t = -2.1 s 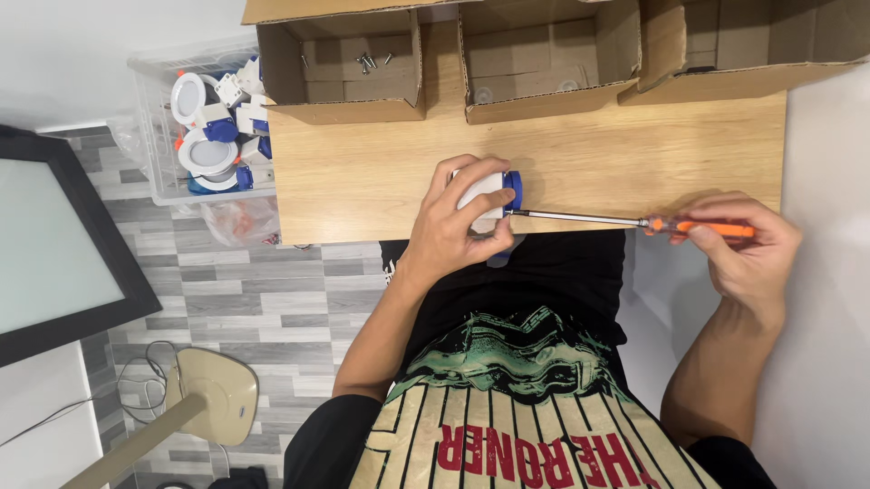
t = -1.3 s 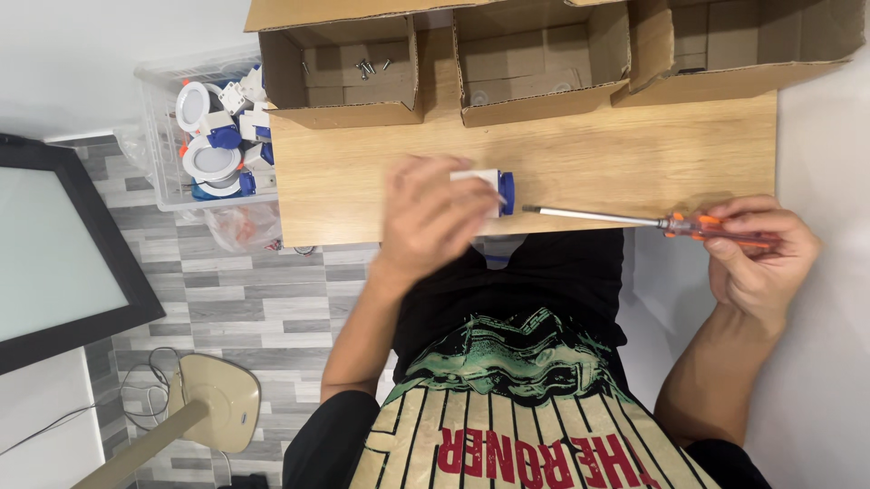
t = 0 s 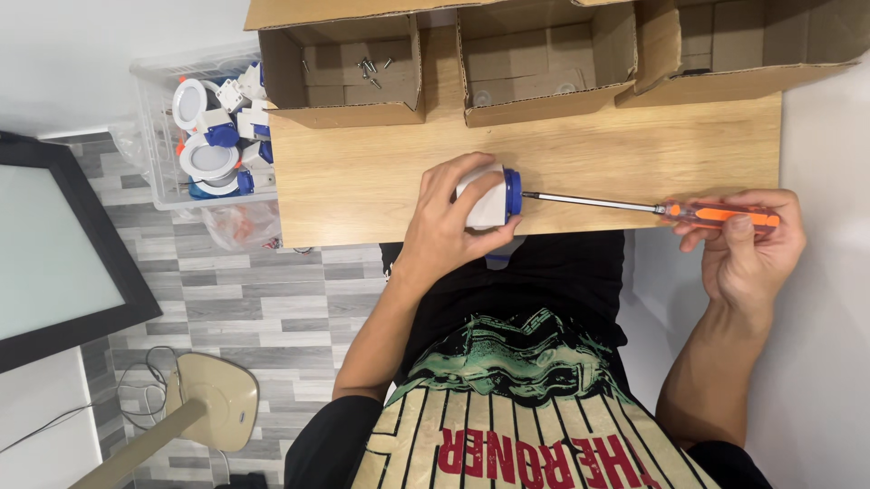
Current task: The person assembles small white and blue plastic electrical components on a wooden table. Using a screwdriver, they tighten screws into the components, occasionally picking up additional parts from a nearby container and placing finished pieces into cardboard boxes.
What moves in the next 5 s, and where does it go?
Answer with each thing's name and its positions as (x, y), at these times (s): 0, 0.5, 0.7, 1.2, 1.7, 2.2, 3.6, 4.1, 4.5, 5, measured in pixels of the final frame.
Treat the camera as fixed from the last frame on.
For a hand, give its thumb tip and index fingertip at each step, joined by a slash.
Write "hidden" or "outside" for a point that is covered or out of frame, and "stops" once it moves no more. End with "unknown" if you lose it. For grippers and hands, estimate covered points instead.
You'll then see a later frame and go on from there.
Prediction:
orange-handled screwdriver: (667, 209) (662, 215) (658, 217) (651, 218) stops
left hand: (518, 212)/(500, 179) (519, 217)/(501, 201) (518, 218)/(502, 203) (516, 216)/(511, 202) stops
right hand: (739, 211)/(735, 205) (733, 216)/(732, 208) (729, 219)/(727, 211) (719, 200)/(716, 219) (695, 223)/(704, 210) (703, 208)/(677, 208) (697, 215)/(681, 200) (673, 238)/(694, 215) (686, 227)/(688, 218) (682, 241)/(687, 199)

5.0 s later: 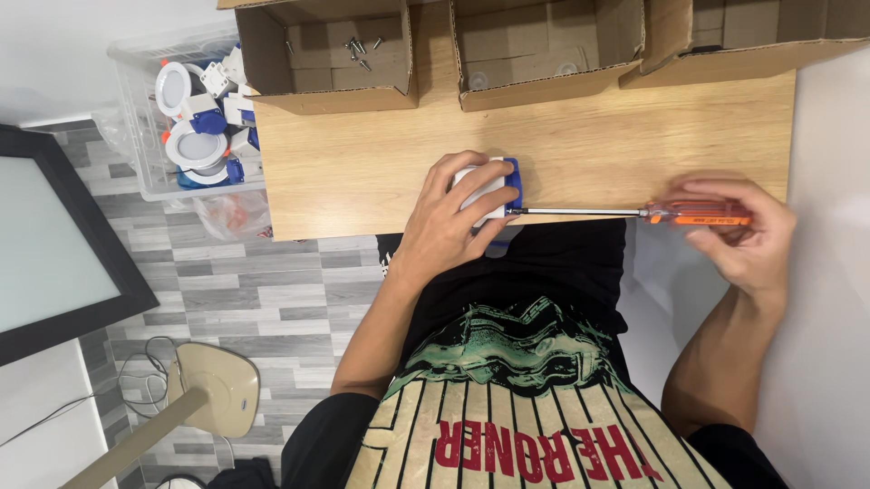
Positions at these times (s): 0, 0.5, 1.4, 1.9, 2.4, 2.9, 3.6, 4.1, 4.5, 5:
orange-handled screwdriver: (651, 212) (652, 215) (653, 215) (660, 221) (667, 246) (690, 263) (638, 171) (620, 154) stops
white plastic socket base: (481, 190) (482, 188) (484, 187) (488, 185) (482, 179) (481, 176) (490, 209) stops
small metal screw: hidden (507, 210) (506, 210) (506, 210) (512, 213) (509, 211) (335, 36) hidden hidden hidden
left hand: (513, 210)/(514, 193) (514, 208)/(512, 193) (505, 207)/(512, 194) (507, 202)/(512, 196) (520, 225)/(508, 213) (509, 220)/(508, 212) (328, 18)/(317, 37) (544, 235)/(518, 152) (514, 218)/(510, 156) (529, 207)/(522, 147)
right hand: (687, 231)/(692, 187) (676, 234)/(702, 207) (688, 219)/(699, 204) (687, 240)/(707, 237) (701, 273)/(713, 279) (723, 282)/(729, 297) (658, 187)/(676, 187) (637, 167)/(650, 158) (637, 164)/(652, 153) (552, 213)/(573, 169)

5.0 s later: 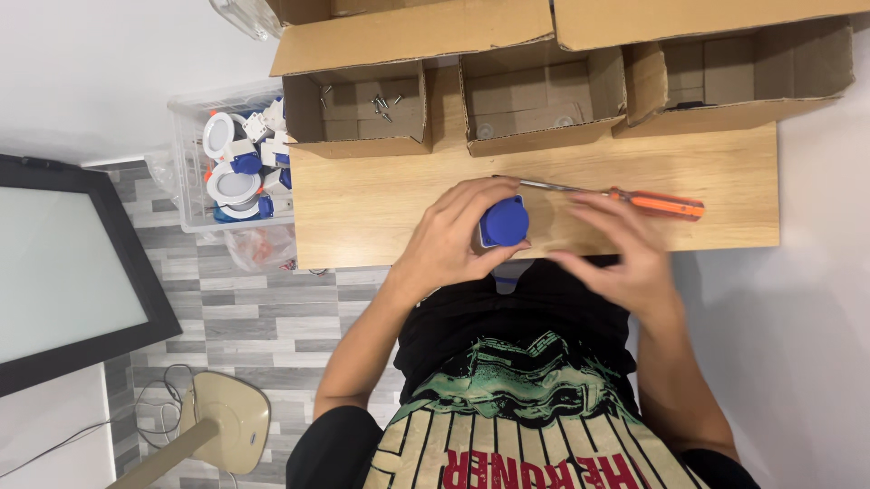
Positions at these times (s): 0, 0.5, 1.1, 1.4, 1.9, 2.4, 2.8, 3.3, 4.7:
orange-handled screwdriver: (612, 196) (612, 196) (612, 196) (612, 196) (612, 196) (612, 196) (612, 196) (612, 196) (622, 226)
blue socket cover with black insert: (504, 221) (501, 226) (492, 236) (514, 248) (516, 252) (505, 252) (430, 225) (435, 227) (464, 202)
white plastic socket base: (484, 238) (486, 253) (511, 227) stops
thin black gasket: hidden hidden hidden hidden hidden (532, 256) (707, 248) (749, 71) (688, 66)
left hand: (528, 244)/(520, 191) (525, 248)/(521, 203) (456, 256)/(482, 211) (470, 260)/(502, 218) (477, 271)/(504, 225) (481, 282)/(500, 231) (404, 248)/(416, 203) (409, 255)/(412, 215) (461, 225)/(450, 165)
right hand: (551, 250)/(567, 211) (507, 240)/(520, 188) (531, 250)/(542, 199) (542, 233)/(544, 209) (541, 228)/(540, 221) (550, 239)/(545, 247) (690, 208)/(692, 215) (803, 84)/(788, 76) (609, 222)/(600, 211)

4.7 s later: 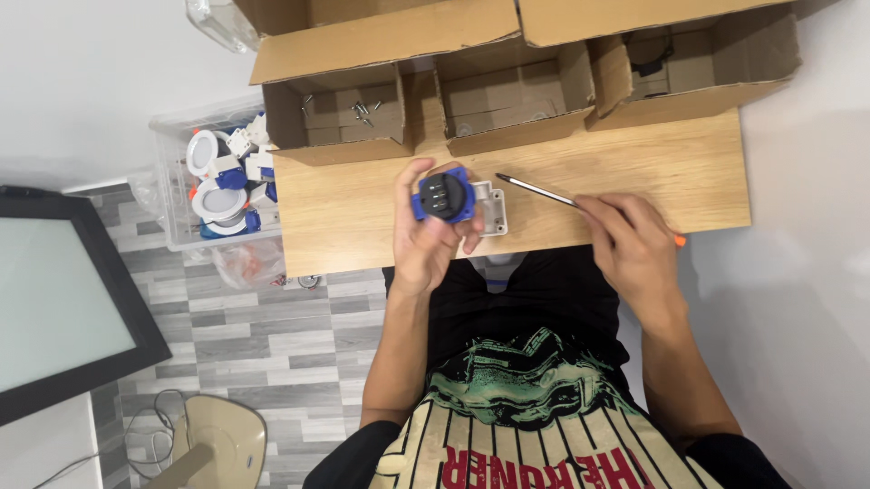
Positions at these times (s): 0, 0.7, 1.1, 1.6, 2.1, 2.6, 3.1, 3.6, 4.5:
orange-handled screwdriver: (598, 212) (537, 266) (536, 267) (534, 267) (539, 265) (538, 275) (537, 267) (530, 268) (528, 279)
blue socket cover with black insert: (443, 196) (470, 172) (463, 188) (471, 191) stops
left hand: (441, 218)/(428, 162) (457, 195)/(446, 128) (493, 226)/(450, 148) (507, 212)/(471, 162) (499, 206)/(479, 168) (500, 210)/(478, 171) (500, 207)/(476, 172) (498, 206)/(469, 168) (501, 206)/(474, 175)
right hand: (586, 209)/(577, 199) (547, 274)/(529, 249) (544, 282)/(529, 253) (540, 279)/(523, 253) (543, 276)/(531, 246) (544, 279)/(525, 251) (538, 273)/(524, 246) (536, 277)/(519, 248) (538, 285)/(518, 255)

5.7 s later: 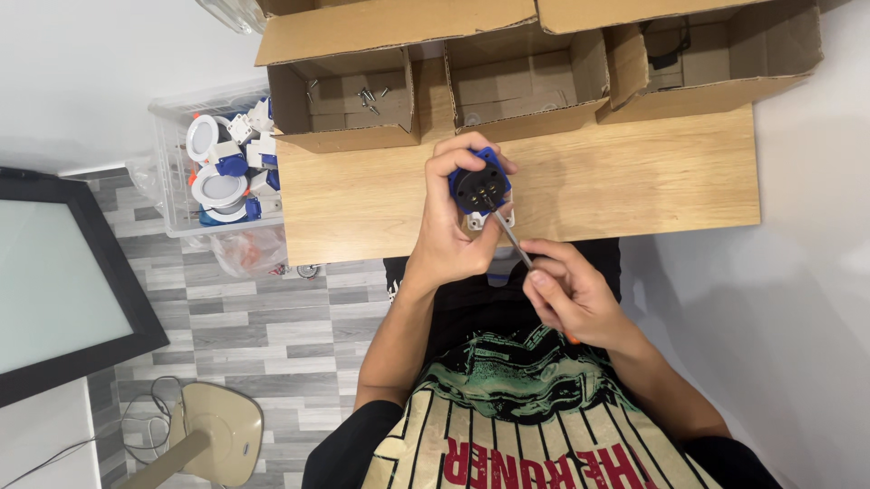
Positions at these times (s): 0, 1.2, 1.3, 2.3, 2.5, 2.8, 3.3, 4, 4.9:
orange-handled screwdriver: (533, 272) (531, 270) (530, 274) (617, 197) (610, 187) (604, 180) (618, 185) stops
blue socket cover with black insert: (480, 185) (484, 186) (483, 186) (449, 185) (459, 197) (458, 214) (481, 229) (498, 249) (517, 253)
left hand: (510, 199)/(482, 166) (510, 198)/(489, 165) (510, 200)/(489, 167) (490, 210)/(451, 148) (457, 220)/(471, 163) (397, 187)/(480, 187) (411, 190)/(513, 215) (452, 183)/(532, 216) (468, 196)/(543, 243)
right hand: (541, 274)/(521, 246) (535, 275)/(520, 246) (538, 281)/(518, 249) (605, 196)/(592, 184) (600, 185)/(586, 178) (588, 179)/(576, 176) (507, 267)/(514, 212) (500, 296)/(509, 217) (552, 288)/(523, 217)

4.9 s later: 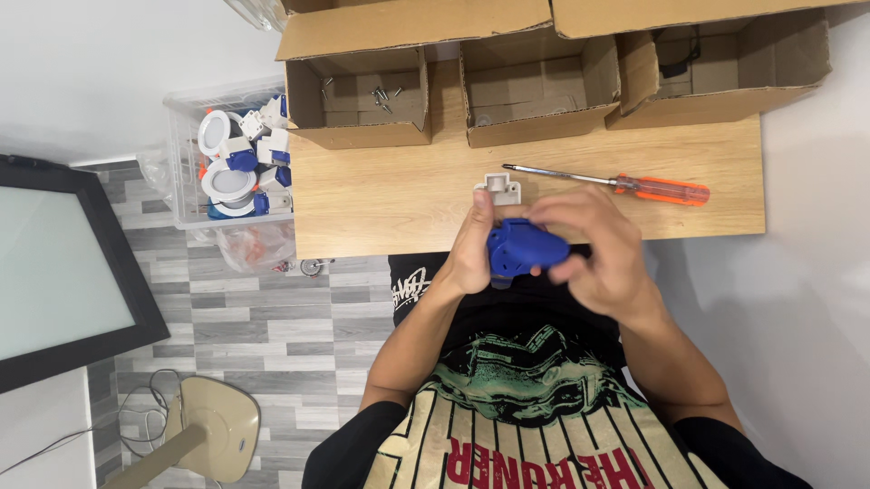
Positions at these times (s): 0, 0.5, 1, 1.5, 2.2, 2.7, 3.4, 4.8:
blue socket cover with black insert: (523, 249) (502, 242) (519, 214) (545, 208) (536, 191) (529, 159) outside outside
white plastic socket base: (500, 192) (500, 192) (500, 192) (500, 192) (500, 192) (500, 192) (505, 213) (505, 206)
left hand: (477, 191)/(549, 240) (458, 193)/(537, 239) (552, 235)/(534, 178) (559, 251)/(540, 167) (542, 216)/(553, 207) (543, 188)/(552, 147) outside (498, 214)/(481, 148)
right hand: (559, 281)/(531, 212) (507, 272)/(513, 215) (553, 254)/(548, 186) (550, 237)/(555, 189) (561, 219)/(562, 155) (541, 188)/(560, 170) (479, 232)/(494, 173) (509, 224)/(524, 156)

